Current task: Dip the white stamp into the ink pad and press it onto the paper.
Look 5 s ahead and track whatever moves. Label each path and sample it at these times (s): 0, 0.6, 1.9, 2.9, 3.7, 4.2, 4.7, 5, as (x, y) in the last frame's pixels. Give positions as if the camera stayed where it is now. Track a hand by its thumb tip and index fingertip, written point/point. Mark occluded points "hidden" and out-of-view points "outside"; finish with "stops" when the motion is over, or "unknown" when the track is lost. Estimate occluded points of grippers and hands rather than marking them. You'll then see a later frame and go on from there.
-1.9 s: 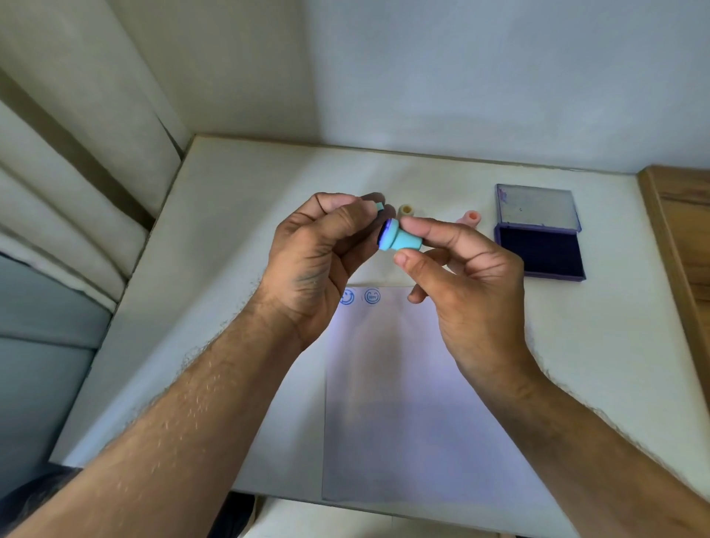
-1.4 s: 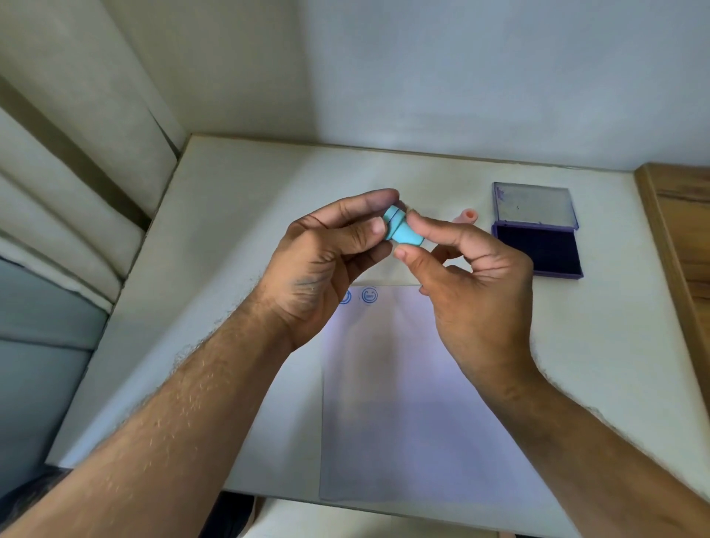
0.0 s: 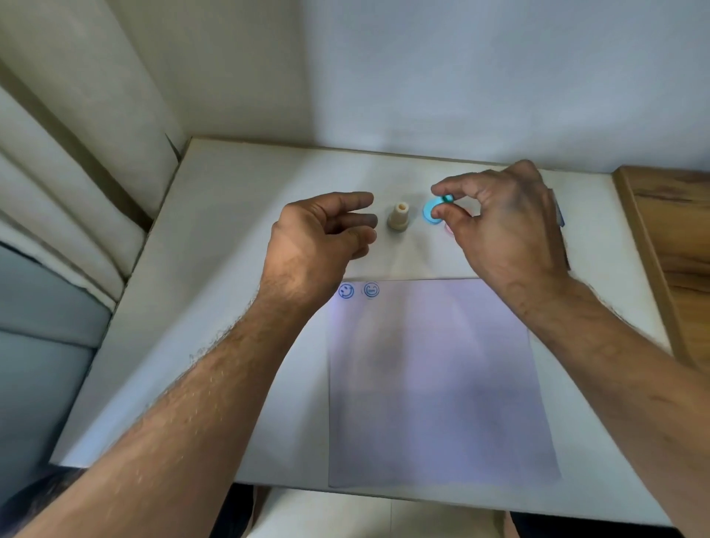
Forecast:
white stamp: (399, 216) (399, 216) (428, 243) (409, 235) (417, 225) (435, 232) (520, 230) (513, 244)
white stamp cap: hidden hidden (415, 242) (398, 233) (382, 213) (416, 226) (448, 249) (439, 246)
left hand: (364, 235)/(369, 199) (363, 238)/(370, 205) (421, 269)/(422, 224) (403, 248)/(410, 210) (397, 231)/(386, 195) (425, 246)/(422, 209) (461, 265)/(452, 229) (452, 262)/(444, 228)
right hand: (439, 204)/(436, 181) (422, 213)/(428, 171) (441, 234)/(439, 228) (417, 233)/(407, 226) (419, 246)/(429, 218) (447, 234)/(450, 219) (525, 227)/(528, 205) (521, 240)/(507, 223)

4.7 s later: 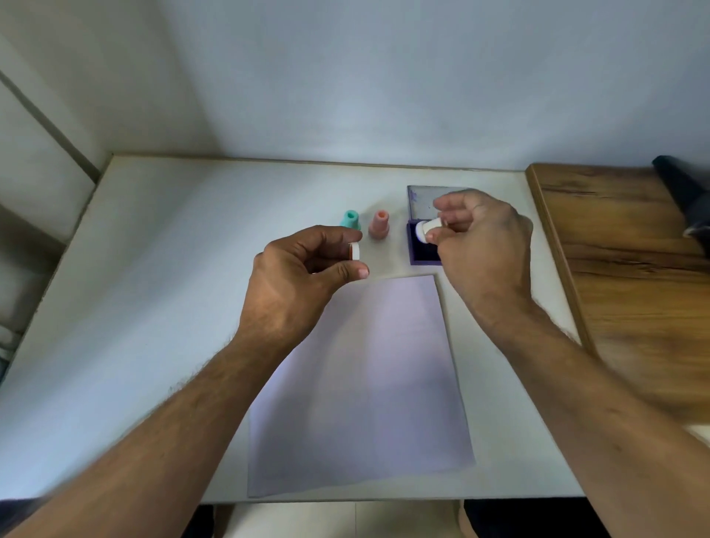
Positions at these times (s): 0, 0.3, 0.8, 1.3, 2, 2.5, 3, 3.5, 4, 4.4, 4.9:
white stamp: (429, 230) (429, 242) (430, 244) (427, 246) (428, 245) (427, 245) (331, 273) (315, 291) (315, 290) (308, 297) (309, 296)
white stamp cap: (355, 252) (346, 249) (327, 243) (319, 241) (319, 246) (319, 245) (273, 238) (264, 262) stops
left hand: (368, 266)/(358, 232) (360, 264)/(351, 232) (341, 257)/(331, 226) (333, 255)/(325, 225) (332, 258)/(322, 229) (333, 259)/(323, 228) (286, 246)/(277, 224) (277, 266)/(268, 252) stops
right hand: (432, 226)/(434, 206) (434, 238)/(422, 224) (426, 236)/(432, 223) (430, 233)/(430, 224) (421, 237)/(428, 224) (423, 234)/(429, 221) (341, 260)/(337, 249) (305, 286)/(314, 262) (301, 290)/(309, 267) (301, 296)/(307, 274) (311, 292)/(305, 271)

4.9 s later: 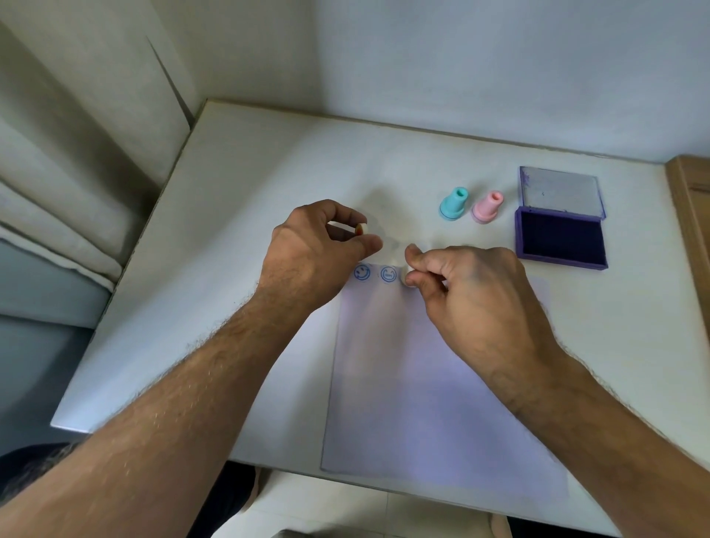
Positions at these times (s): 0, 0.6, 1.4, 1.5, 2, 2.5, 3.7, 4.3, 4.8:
white stamp: (408, 275) (410, 276) (411, 274) (413, 260) (441, 213) (426, 219) (417, 231) (427, 212) (422, 188)
white stamp cap: (363, 228) (363, 232) (365, 223) (364, 214) (391, 213) (402, 218) (395, 227) (406, 210) (408, 195)
left hand: (383, 233)/(369, 221) (382, 239)/(368, 224) (383, 229)/(373, 212) (382, 222)/(372, 204) (395, 235)/(396, 203) (404, 232)/(406, 214) (401, 247)/(403, 220) (423, 231)/(416, 189) (401, 210)/(373, 140)
right hand: (412, 271)/(407, 247) (411, 270)/(404, 248) (412, 268)/(404, 244) (417, 256)/(412, 228) (454, 213)/(451, 198) (438, 228)/(435, 207) (431, 238)/(429, 210) (438, 215)/(437, 200) (435, 173)/(435, 153)

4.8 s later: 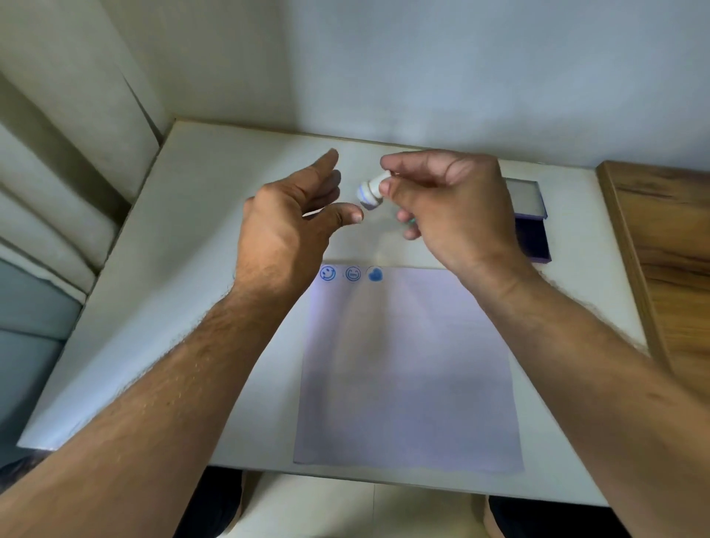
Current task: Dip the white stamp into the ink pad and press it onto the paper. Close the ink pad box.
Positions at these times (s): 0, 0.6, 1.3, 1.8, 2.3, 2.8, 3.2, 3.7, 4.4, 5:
white stamp: (375, 190) (369, 219) hidden hidden hidden hidden (386, 218) stops
purple ink pad box with lid: (528, 219) (528, 219) (528, 219) (504, 220) (505, 216) (519, 229) (516, 231) (508, 222) (507, 226) (513, 225)
left hand: (360, 212)/(332, 150) (328, 227)/(335, 194) (450, 211)/(475, 201) (506, 195)/(502, 171) (497, 200)/(505, 166) (517, 223)/(521, 206) (468, 228)/(483, 226) (455, 247)/(458, 237) (474, 239)/(474, 228) (477, 233)/(469, 219)
right hand: (387, 177)/(387, 160) (375, 209)/(374, 193) (519, 244)/(538, 194) (495, 257)/(558, 215) (491, 252)/(546, 220) (498, 252)/(563, 209) (510, 241)/(556, 196) (478, 234)/(555, 191) (469, 230)/(547, 212) (477, 234)/(556, 190)

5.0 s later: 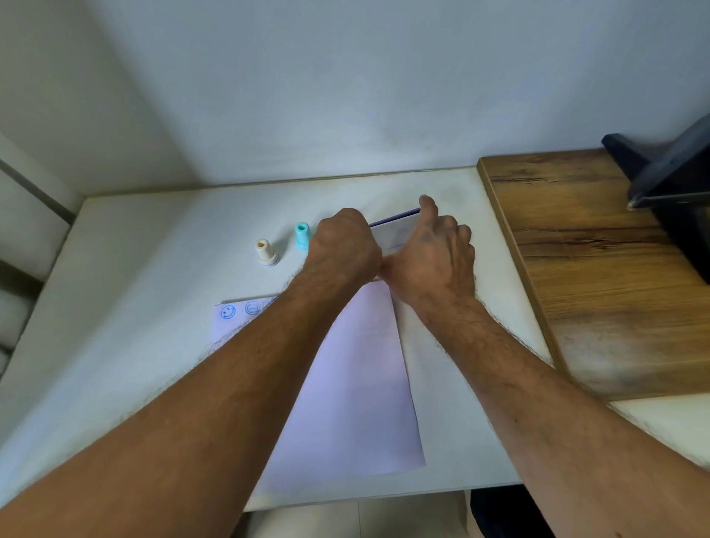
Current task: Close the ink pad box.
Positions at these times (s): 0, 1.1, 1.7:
left hand: (364, 248)/(359, 236) (384, 214)/(400, 215) (301, 200)/(336, 148)
right hand: (361, 250)/(427, 196) (365, 247)/(417, 198) (387, 201)/(443, 165)

